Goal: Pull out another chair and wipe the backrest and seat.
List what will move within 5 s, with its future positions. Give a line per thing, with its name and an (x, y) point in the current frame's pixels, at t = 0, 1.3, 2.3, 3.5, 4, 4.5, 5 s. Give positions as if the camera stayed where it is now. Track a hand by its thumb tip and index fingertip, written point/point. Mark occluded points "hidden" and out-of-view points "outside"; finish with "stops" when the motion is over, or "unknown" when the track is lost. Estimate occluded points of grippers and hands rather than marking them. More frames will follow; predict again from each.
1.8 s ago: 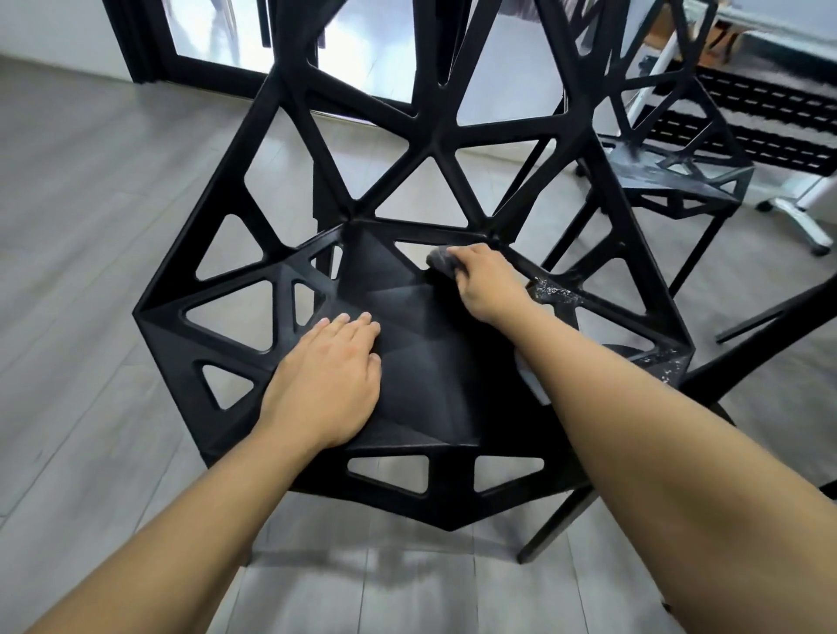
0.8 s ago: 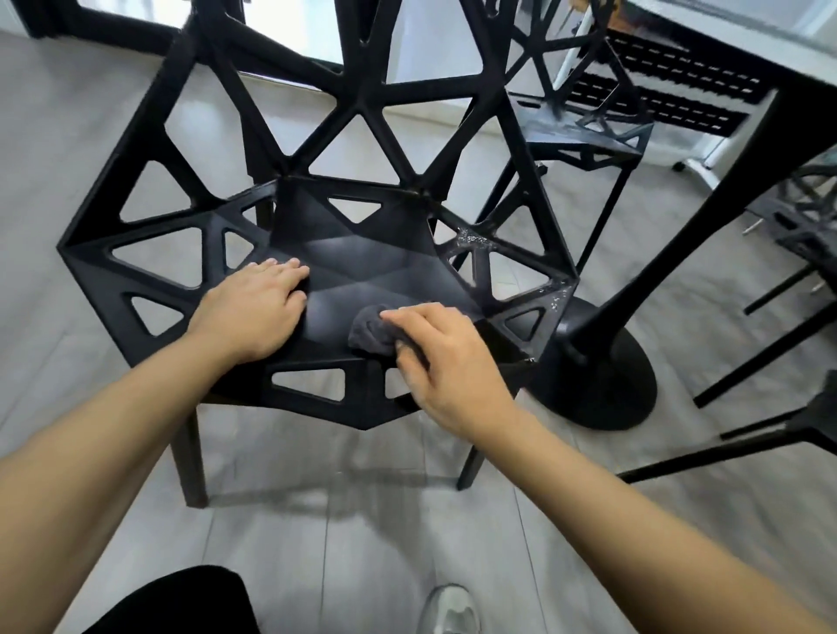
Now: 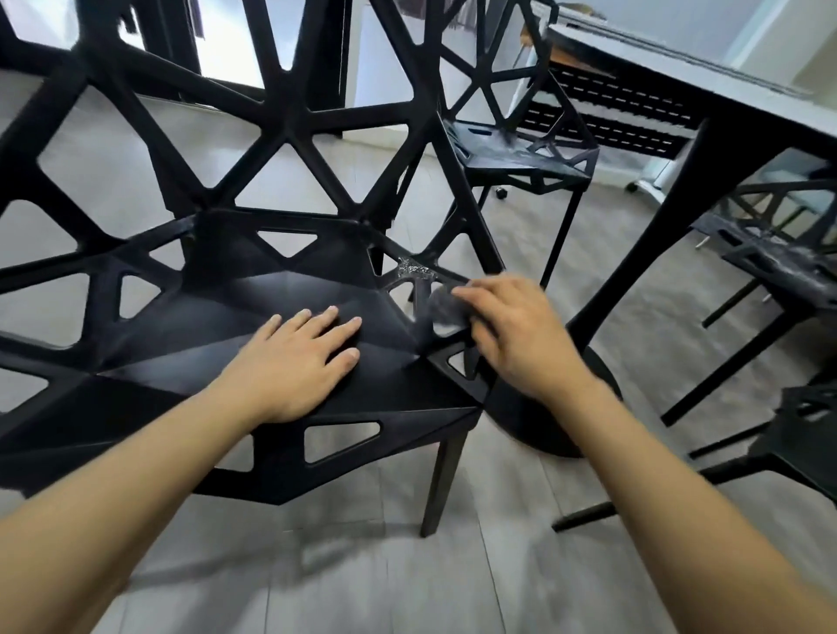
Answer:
gray cleaning cloth: (449, 310) (388, 265) (360, 237) (346, 263) (377, 257) (388, 267) (411, 379)
left hand: (353, 349)/(358, 314) (339, 301)/(319, 289) (315, 278)/(292, 247) (308, 272)/(293, 245) (305, 276)/(291, 248) (303, 274)/(291, 247) (286, 287)/(288, 267)
right hand: (479, 315)/(467, 291) (401, 285)/(392, 265) (370, 239)/(360, 236) (355, 268)/(355, 261) (403, 270)/(389, 258) (397, 271)/(392, 263) (396, 355)/(377, 314)

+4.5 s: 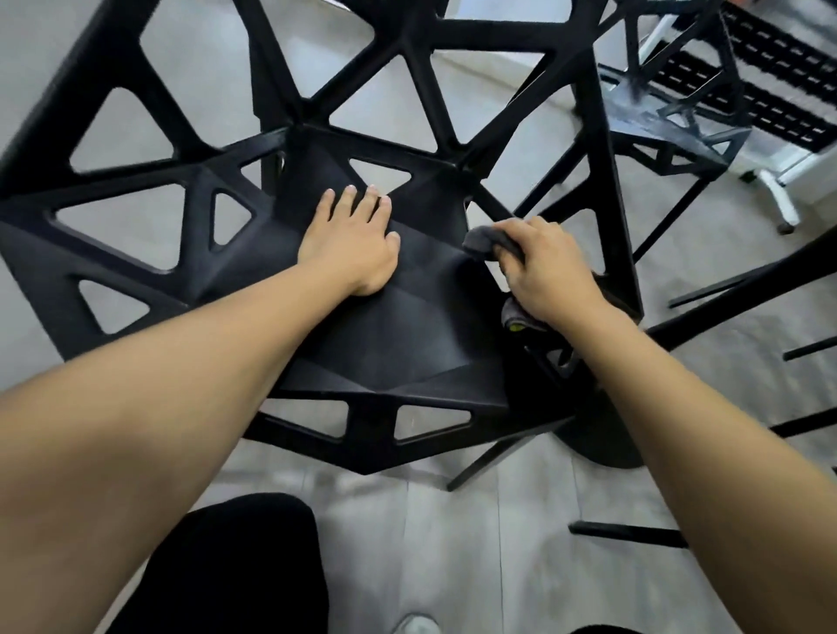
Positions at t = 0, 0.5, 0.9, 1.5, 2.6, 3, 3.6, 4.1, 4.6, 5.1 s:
gray cleaning cloth: (487, 243) (501, 393) (483, 387) (110, 316) (113, 327) (465, 340) (515, 346) (614, 277) (654, 228) (517, 244)
left hand: (390, 230)/(380, 193) (372, 244)/(374, 219) outside (13, 250)/(81, 275) (8, 250)/(69, 284) (79, 249)/(50, 155) (336, 295)/(329, 269) (450, 286)/(450, 251) (451, 284)/(450, 245) (451, 287)/(451, 245)
right hand: (497, 251)/(491, 238) (490, 362)/(477, 309) (493, 341)/(489, 309) (95, 291)/(149, 233) (105, 317)/(104, 227) (473, 319)/(479, 287) (531, 347)/(526, 318) (640, 248)/(671, 221) (647, 253)/(677, 217) (540, 248)/(542, 252)

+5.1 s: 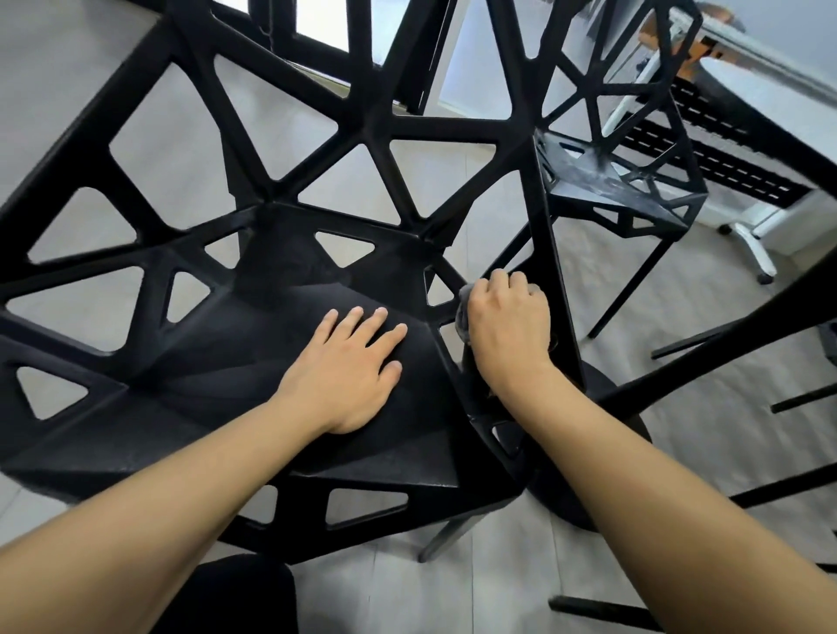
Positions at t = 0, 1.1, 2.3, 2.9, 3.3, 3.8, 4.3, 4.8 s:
gray cleaning cloth: (466, 314) (383, 236) (237, 192) (386, 219) (391, 220) (309, 319) (353, 372) (425, 388)
left hand: (397, 357)/(402, 314) (378, 341)/(368, 298) (279, 277)/(250, 240) (280, 278)/(245, 237) (281, 278)/(245, 235) (266, 274)/(246, 237) (266, 282)/(269, 262) (367, 318)/(371, 291)
right hand: (487, 318)/(489, 322) (392, 245)/(399, 228) (261, 195)/(262, 185) (391, 230)/(406, 220) (389, 244)/(398, 216) (324, 328)/(323, 307) (352, 393)/(354, 364) (437, 416)/(433, 381)

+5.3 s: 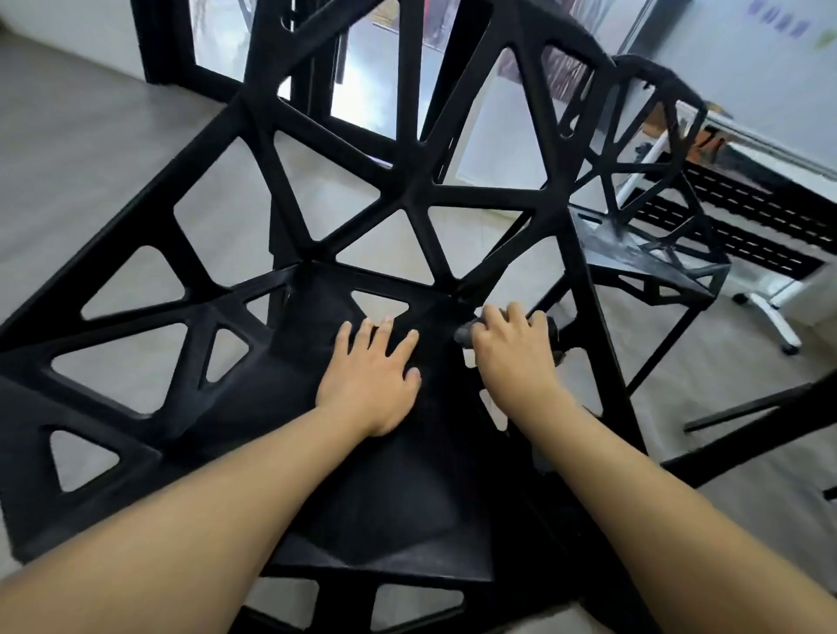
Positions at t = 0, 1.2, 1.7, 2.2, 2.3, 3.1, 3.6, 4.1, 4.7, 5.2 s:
gray cleaning cloth: (467, 335) (432, 297) (342, 283) (317, 263) (344, 271) (427, 315) (366, 405) (307, 541) (504, 533) (583, 406)
left hand: (416, 362)/(413, 322) (413, 362)/(413, 324) (291, 325)/(266, 273) (286, 324)/(264, 294) (286, 325)/(263, 296) (287, 326)/(264, 304) (231, 348)/(252, 311) (108, 400)/(120, 364) (358, 451)/(369, 420) (376, 446)/(371, 430)
right hand: (500, 362)/(494, 352) (434, 304)/(429, 301) (348, 300)/(353, 287) (332, 267)/(331, 267) (366, 270)/(363, 268) (441, 292)/(451, 292) (369, 404)/(353, 386) (319, 546)/(336, 513) (511, 544)/(522, 511) (591, 397)/(632, 361)

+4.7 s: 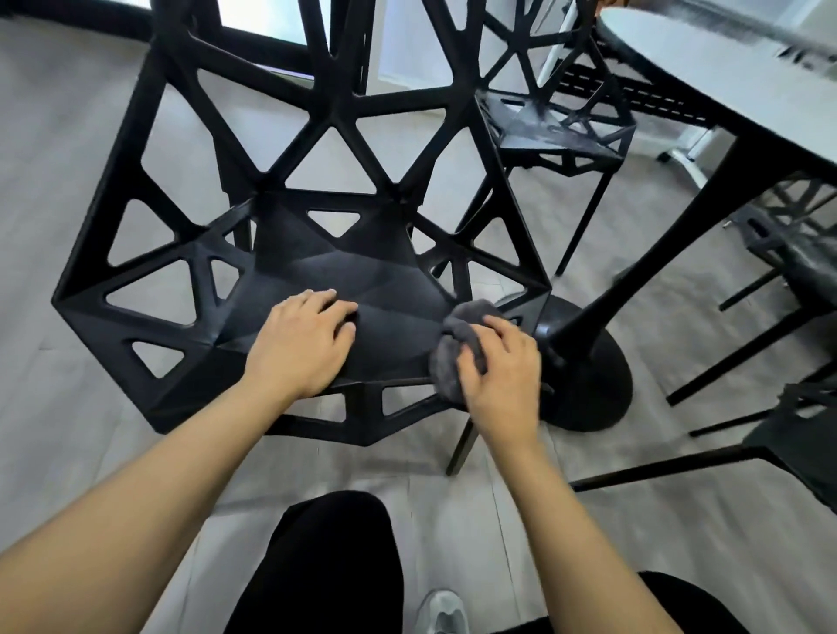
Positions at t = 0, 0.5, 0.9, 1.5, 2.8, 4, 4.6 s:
gray cleaning cloth: (458, 348) (502, 258) (490, 220) (413, 250) (358, 205) (341, 199) (342, 222)
left hand: (347, 320)/(350, 301) (359, 316)/(353, 309) (382, 296)/(377, 263) (367, 285)/(348, 249) (296, 244)/(273, 225) (294, 247)/(262, 211) (272, 268)/(265, 247)
right hand: (462, 352)/(468, 333) (505, 249)/(532, 217) (503, 194)/(524, 196) (420, 273)/(412, 257) (372, 216)/(365, 203) (356, 208)/(358, 205) (346, 238)/(341, 214)

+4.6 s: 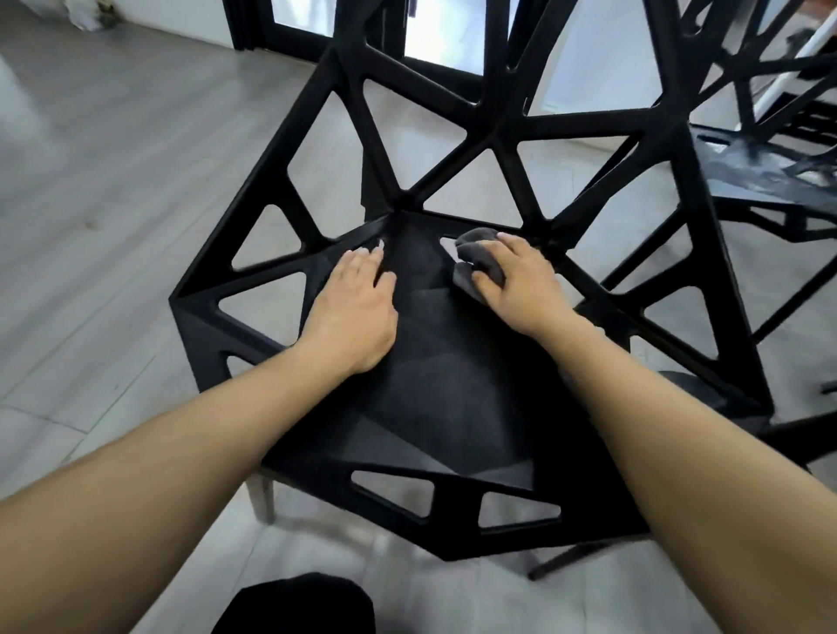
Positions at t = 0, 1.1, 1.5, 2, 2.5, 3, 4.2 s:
gray cleaning cloth: (476, 259) (348, 372) (428, 408) (586, 474) (596, 430) (530, 260) (508, 350)
left hand: (388, 299)/(387, 274) (230, 303)/(235, 219) (340, 363)/(356, 344) (369, 366)/(367, 364) (489, 365)/(484, 327) (491, 363)/(478, 308) (271, 400)/(274, 341)
right hand: (477, 278)/(477, 250) (351, 390)/(351, 353) (431, 437)/(440, 395) (582, 505)/(594, 467) (608, 450)/(595, 410) (537, 275)/(539, 268) (511, 371)/(514, 342)

